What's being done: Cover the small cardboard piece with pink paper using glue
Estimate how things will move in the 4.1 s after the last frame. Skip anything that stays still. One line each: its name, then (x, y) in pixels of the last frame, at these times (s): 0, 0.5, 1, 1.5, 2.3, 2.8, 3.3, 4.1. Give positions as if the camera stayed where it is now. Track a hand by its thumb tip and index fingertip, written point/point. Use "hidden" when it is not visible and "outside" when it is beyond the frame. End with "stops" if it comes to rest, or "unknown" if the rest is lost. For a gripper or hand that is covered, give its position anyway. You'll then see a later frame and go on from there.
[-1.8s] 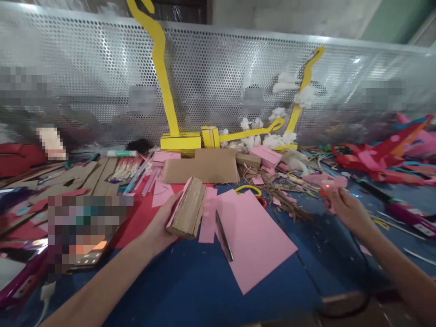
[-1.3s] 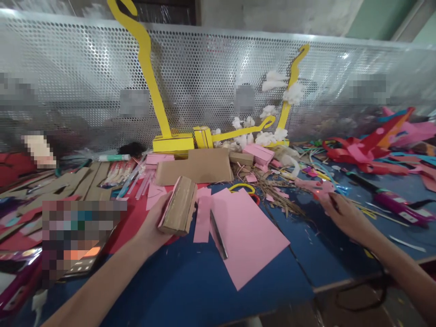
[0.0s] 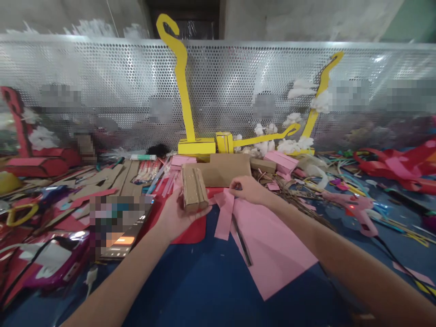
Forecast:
small cardboard box: (194, 189) (205, 191) (221, 204) (219, 204) (219, 203) (216, 199) (217, 202) (208, 196)
pink paper strip: (225, 214) (240, 177) (212, 191) (211, 192) (211, 192) (210, 192) (215, 194) (203, 194)
left hand: (186, 186)/(196, 183) (197, 191)/(209, 190) (202, 191)/(218, 194) (203, 191)/(222, 195) (203, 191)/(221, 195) (206, 192)/(222, 192) (210, 194)/(225, 195) (219, 213)/(218, 198)
right hand: (230, 190)/(233, 191) (252, 156)/(254, 155) (218, 167)/(221, 168) (218, 168)/(221, 168) (221, 168)/(221, 162) (232, 217)/(228, 214) (227, 226)/(223, 222) (247, 211)/(243, 207)

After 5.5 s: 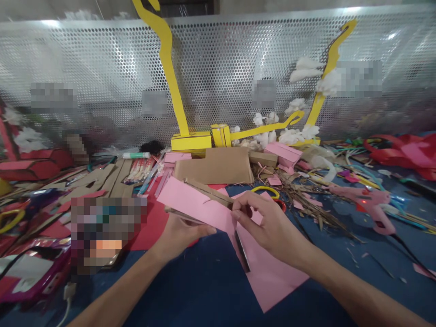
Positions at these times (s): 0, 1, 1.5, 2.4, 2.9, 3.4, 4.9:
small cardboard box: (201, 203) (201, 201) (200, 201) (197, 201) (197, 200) (204, 207) (215, 253)
pink paper strip: (196, 203) (197, 202) (196, 199) (195, 192) (195, 193) (209, 198) (210, 246)
right hand: (239, 211)/(241, 220) (239, 212)/(241, 221) (246, 211)/(237, 209) (236, 225)/(232, 226) (235, 226)/(232, 227) (241, 224)/(237, 220) (234, 211)/(229, 207)

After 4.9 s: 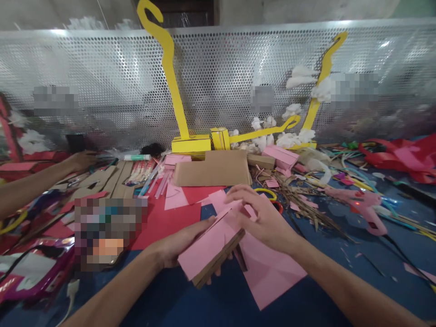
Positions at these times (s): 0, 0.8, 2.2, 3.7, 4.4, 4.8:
small cardboard box: (213, 252) (211, 254) (210, 230) (224, 239) stops
pink paper strip: (208, 245) (206, 249) (202, 216) (211, 232) stops
left hand: (214, 214)/(229, 257) (216, 217)/(229, 257) (204, 200)/(225, 218) (206, 204)/(201, 215) (204, 204)/(201, 216) (210, 207)/(205, 204)
right hand: (232, 211)/(227, 208) (225, 223)/(223, 229) (234, 201)/(228, 191) (223, 213)/(220, 199) (222, 213)/(217, 201) (220, 213)/(216, 202)

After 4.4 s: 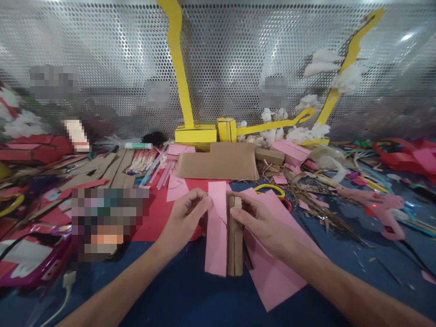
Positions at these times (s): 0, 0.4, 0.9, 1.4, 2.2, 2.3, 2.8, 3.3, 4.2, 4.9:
pink paper strip: (217, 228) (216, 230) (214, 233) (213, 234) (214, 229) (216, 224) (218, 221) (216, 222) (212, 220) (212, 220)
left hand: (211, 198)/(206, 210) (218, 202)/(211, 198) (213, 198)/(213, 196) (207, 195)/(205, 196) (207, 193)/(203, 199) (210, 196)/(205, 206) (213, 201)/(207, 212) (213, 199)/(207, 212) (221, 205)/(219, 194) (222, 208)/(219, 192)
right hand: (230, 209)/(224, 196) (228, 209)/(222, 196) (227, 213)/(221, 196) (227, 215)/(220, 197) (230, 209)/(223, 194) (233, 204)/(226, 191) (235, 200)/(228, 190) (235, 200)/(229, 191) (231, 206)/(226, 190) (231, 207)/(227, 190)

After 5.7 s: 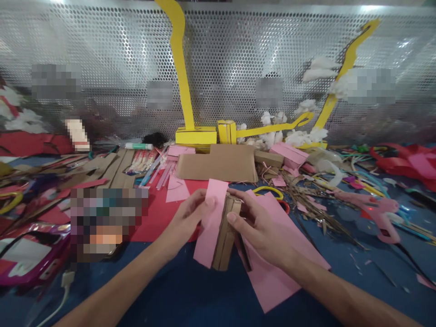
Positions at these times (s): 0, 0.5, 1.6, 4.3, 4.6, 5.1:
small cardboard box: (224, 233) (225, 234) (221, 237) (226, 204) (214, 228) (203, 236)
pink paper strip: (211, 223) (212, 224) (214, 223) (229, 195) (231, 231) (218, 252)
left hand: (215, 201)/(217, 196) (217, 200)/(216, 200) (228, 225)/(228, 215) (215, 201)/(206, 184) (219, 204)/(215, 191) (220, 208)/(220, 197)
right hand: (229, 213)/(226, 193) (231, 208)/(226, 193) (245, 195)/(248, 206) (259, 189)/(257, 180) (239, 203)/(235, 199) (234, 208)/(235, 209)

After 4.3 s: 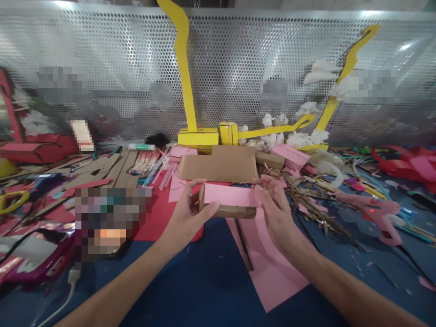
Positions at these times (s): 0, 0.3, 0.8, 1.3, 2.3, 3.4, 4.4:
small cardboard box: (228, 203) (216, 227) (205, 234) (207, 235) (204, 239) (205, 246) (205, 247)
pink paper strip: (231, 195) (233, 230) (220, 251) (222, 250) (218, 254) (212, 268) (213, 270)
left hand: (217, 201)/(208, 185) (221, 203)/(217, 191) (223, 208)/(222, 197) (225, 211)/(221, 198) (215, 203)/(220, 200) (221, 207)/(226, 208) (222, 212)/(229, 212)
right hand: (260, 190)/(259, 180) (241, 202)/(237, 199) (236, 207)/(238, 208) (237, 207)/(241, 214) (238, 205)/(240, 211) (237, 217)/(234, 221) (242, 216)/(233, 219)

